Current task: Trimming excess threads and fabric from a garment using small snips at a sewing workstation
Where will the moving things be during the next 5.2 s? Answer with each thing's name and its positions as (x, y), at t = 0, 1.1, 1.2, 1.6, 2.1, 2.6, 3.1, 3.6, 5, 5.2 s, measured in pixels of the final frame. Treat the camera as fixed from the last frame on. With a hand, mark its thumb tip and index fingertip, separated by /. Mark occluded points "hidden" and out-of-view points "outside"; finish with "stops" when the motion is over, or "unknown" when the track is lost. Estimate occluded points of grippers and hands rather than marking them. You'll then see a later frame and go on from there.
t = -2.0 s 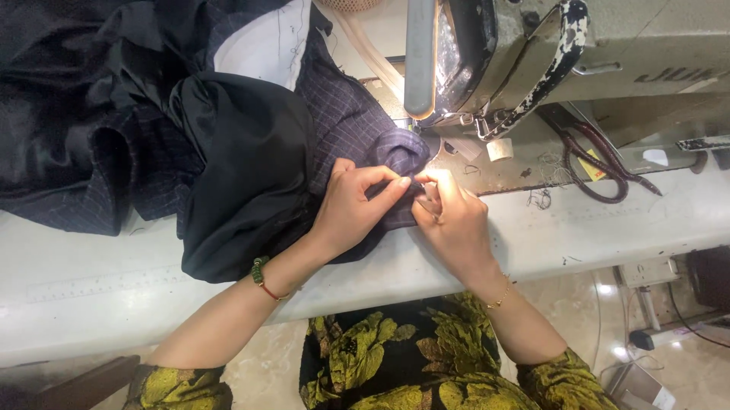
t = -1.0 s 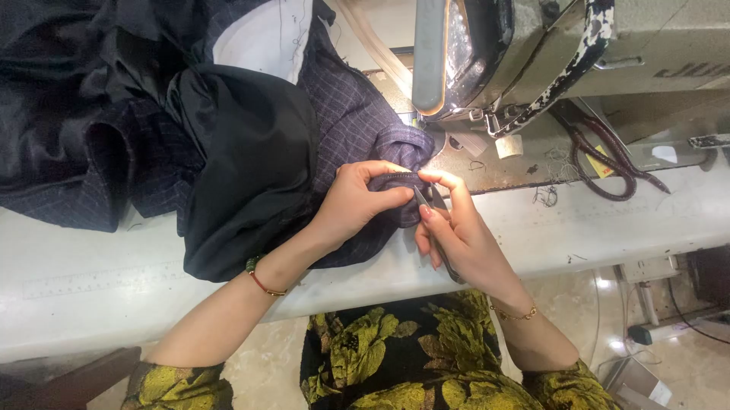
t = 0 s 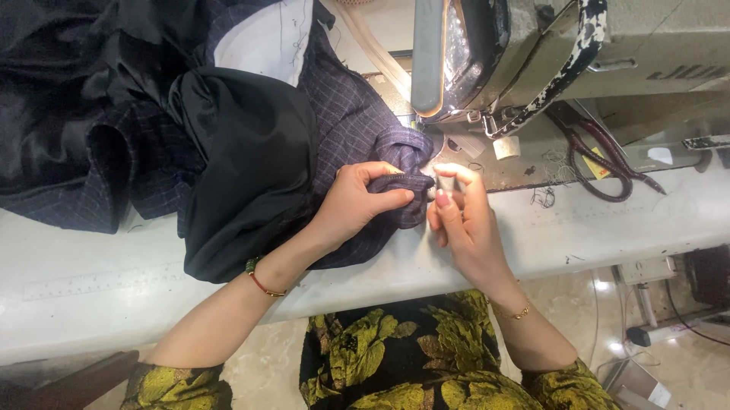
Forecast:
small metal thread snips: (447, 194) (443, 192) (444, 190) (444, 194) (447, 194) (431, 220) (429, 220) (430, 220) (440, 195) (437, 196)
left hand: (411, 197)/(413, 187) (401, 174)/(411, 175) (401, 173)/(412, 174) (403, 173)/(414, 174) (385, 159)/(393, 179) (396, 176)/(375, 190) (396, 172)/(375, 187) (385, 186)/(382, 194) (388, 188)/(387, 202) (389, 190)/(385, 205)
right hand: (441, 195)/(437, 174) (438, 199)/(448, 183) (435, 200)/(449, 182) (428, 197)/(440, 185) (453, 189)/(440, 170) (417, 198)/(407, 168) (417, 198)/(406, 168) (416, 199)/(404, 171) (405, 192)/(408, 182) (415, 187)/(419, 189)

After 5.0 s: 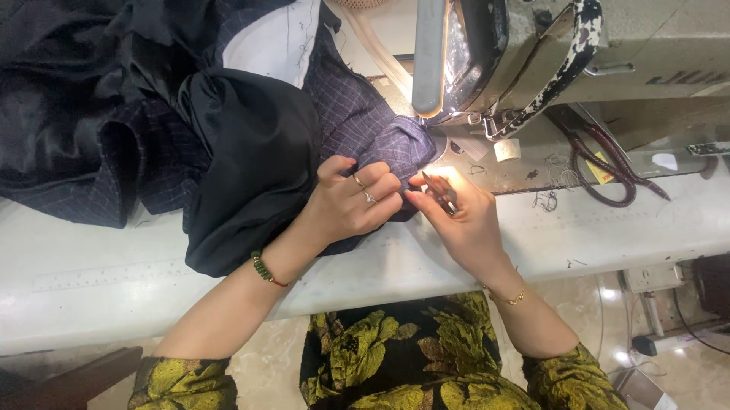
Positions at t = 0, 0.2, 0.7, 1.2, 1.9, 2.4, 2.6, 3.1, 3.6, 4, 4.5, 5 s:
navy checked jacket with black lining: (224, 118) (223, 118) (223, 117) (225, 117) (206, 123) (108, 215) (96, 215) (198, 158) (232, 136) stops
small metal thread snips: (444, 197) (441, 198) (453, 184) (442, 194) (400, 215) (288, 229) (306, 198) (444, 185) (460, 225) (440, 200) (438, 197) (451, 195)
left hand: (392, 189)/(391, 203) (393, 190)/(389, 206) (397, 169)/(401, 181) (407, 175)/(397, 191) (354, 218)/(358, 204) (138, 234)/(138, 285) (145, 270)/(147, 287) (373, 207)/(378, 202) (405, 167)/(411, 180) (405, 167)/(410, 187) (405, 169)/(410, 190) (409, 171)/(402, 199)
right hand: (409, 194)/(413, 183) (419, 189)/(423, 191) (467, 182)/(457, 180) (427, 192)/(438, 185) (385, 221)/(377, 186) (248, 238)/(250, 196) (272, 201)/(270, 194) (430, 192)/(426, 179) (450, 204)/(436, 214) (437, 196)/(438, 208) (438, 194)/(437, 206) (423, 193)/(431, 180)

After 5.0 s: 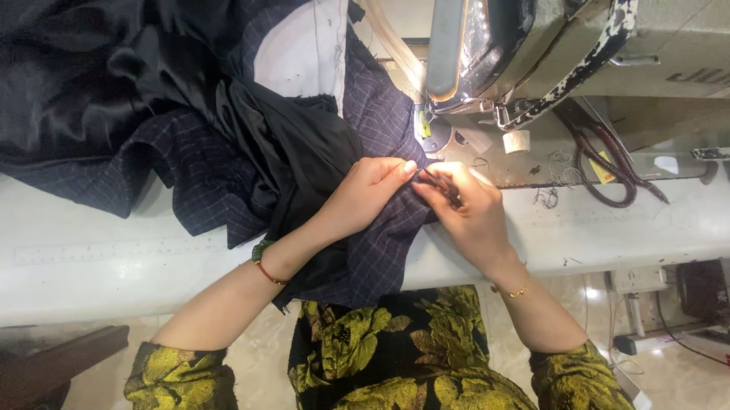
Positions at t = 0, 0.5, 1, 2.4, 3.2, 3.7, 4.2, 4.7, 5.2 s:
small metal thread snips: (448, 192) (463, 189) (465, 169) (459, 187) (454, 195) (453, 218) (432, 206) (459, 206) (450, 190)
left hand: (407, 165)/(398, 193) (413, 171)/(412, 188) (416, 175)/(423, 178) (418, 179)/(428, 178) (413, 185)/(408, 185) (414, 198)/(401, 202) (417, 207)/(396, 213) (411, 212)/(391, 221) (415, 217)/(393, 225)
right hand: (420, 189)/(429, 176) (440, 184)/(455, 190) (467, 174)/(468, 169) (451, 189)/(460, 181) (426, 199)/(428, 188) (447, 195)/(433, 184) (433, 202)/(418, 183) (453, 189)/(441, 170) (423, 189)/(433, 190)

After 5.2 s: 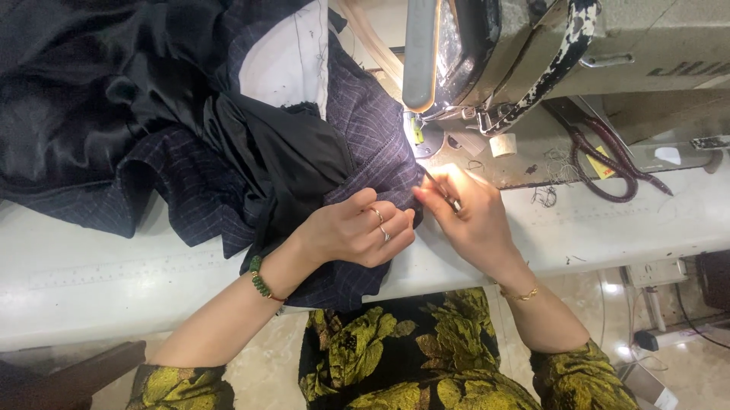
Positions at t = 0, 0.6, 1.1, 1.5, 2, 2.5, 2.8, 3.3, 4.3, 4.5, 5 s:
navy checked jacket with black lining: (214, 124) (216, 123) (215, 123) (215, 125) (219, 127) (217, 126) (217, 128) (216, 127) (219, 126) (219, 125) (277, 184)
small metal thread snips: (445, 194) (469, 198) (455, 206) (486, 200) (438, 206) (437, 203) (444, 196) (454, 197) (445, 188) (456, 192) (438, 191)
left hand: (408, 223)/(389, 231) (413, 221)/(393, 233) (416, 215)/(393, 228) (406, 178)/(412, 170) (401, 178)/(414, 181) (401, 178)/(415, 180) (402, 178)/(415, 181) (408, 197)/(415, 185) (393, 186)/(412, 173) (394, 187)/(412, 175) (414, 197)/(416, 198)
right hand: (418, 194)/(428, 194) (454, 200)/(464, 194) (433, 214)/(457, 206) (455, 191)/(464, 188) (441, 203)/(426, 181) (439, 203)/(425, 180) (445, 198)/(433, 179) (427, 187)/(434, 188) (432, 195)/(446, 181) (442, 190)/(452, 182) (412, 194)/(410, 180)

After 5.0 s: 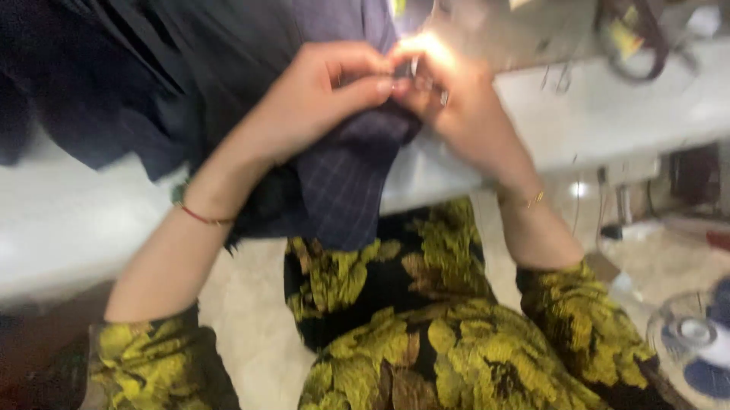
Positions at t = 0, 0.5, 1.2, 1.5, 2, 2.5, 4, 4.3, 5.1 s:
navy checked jacket with black lining: (194, 80) (182, 126) (114, 41) (90, 6) outside outside outside outside outside
small metal thread snips: (424, 80) (439, 97) (423, 88) (434, 101) (404, 84) (458, 55) (493, 58) (435, 96) (416, 90)
left hand: (392, 91)/(395, 93) (356, 91)/(353, 87) (365, 83)/(345, 92) (373, 74)/(351, 86) (372, 74)/(355, 91) (372, 73)/(358, 88) (353, 54)/(348, 87) (359, 48)/(355, 78) (360, 67)/(351, 93)
right hand: (390, 86)/(386, 66) (395, 89)/(398, 83) (396, 95)/(406, 90) (422, 98)/(395, 106) (401, 90)/(399, 128) (442, 52)/(418, 69) (478, 49)/(479, 47) (435, 92)/(415, 117) (428, 90)/(409, 74)

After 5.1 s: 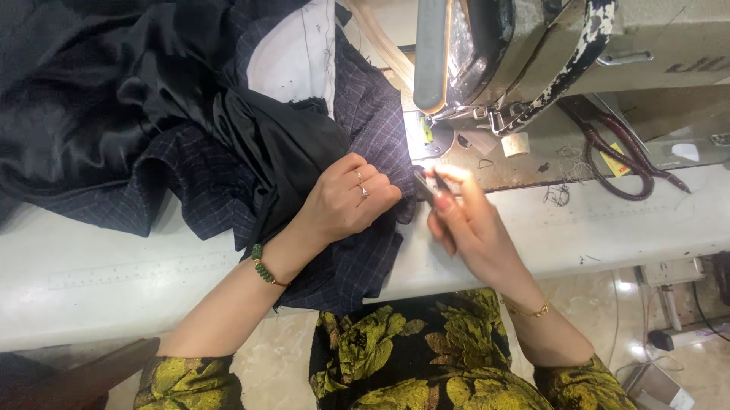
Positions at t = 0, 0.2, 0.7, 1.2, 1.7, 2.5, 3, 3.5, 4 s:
small metal thread snips: (437, 196) (434, 207) (458, 181) (442, 187) (465, 191) (449, 173) (441, 194) (461, 178) (446, 192)
left hand: (397, 186)/(389, 198) (394, 184)/(388, 196) (395, 184)/(389, 197) (401, 189)/(393, 198) (407, 171)/(410, 163) (409, 173)/(406, 164) (409, 175)/(405, 165) (408, 177)/(408, 162) (415, 187)/(407, 196)
right hand: (446, 197)/(432, 184) (439, 206)/(421, 183) (450, 190)/(440, 174) (416, 184)/(415, 181) (467, 190)/(454, 183) (444, 182)/(446, 196) (426, 195)/(434, 196) (448, 181)/(447, 186) (433, 192)/(439, 197)

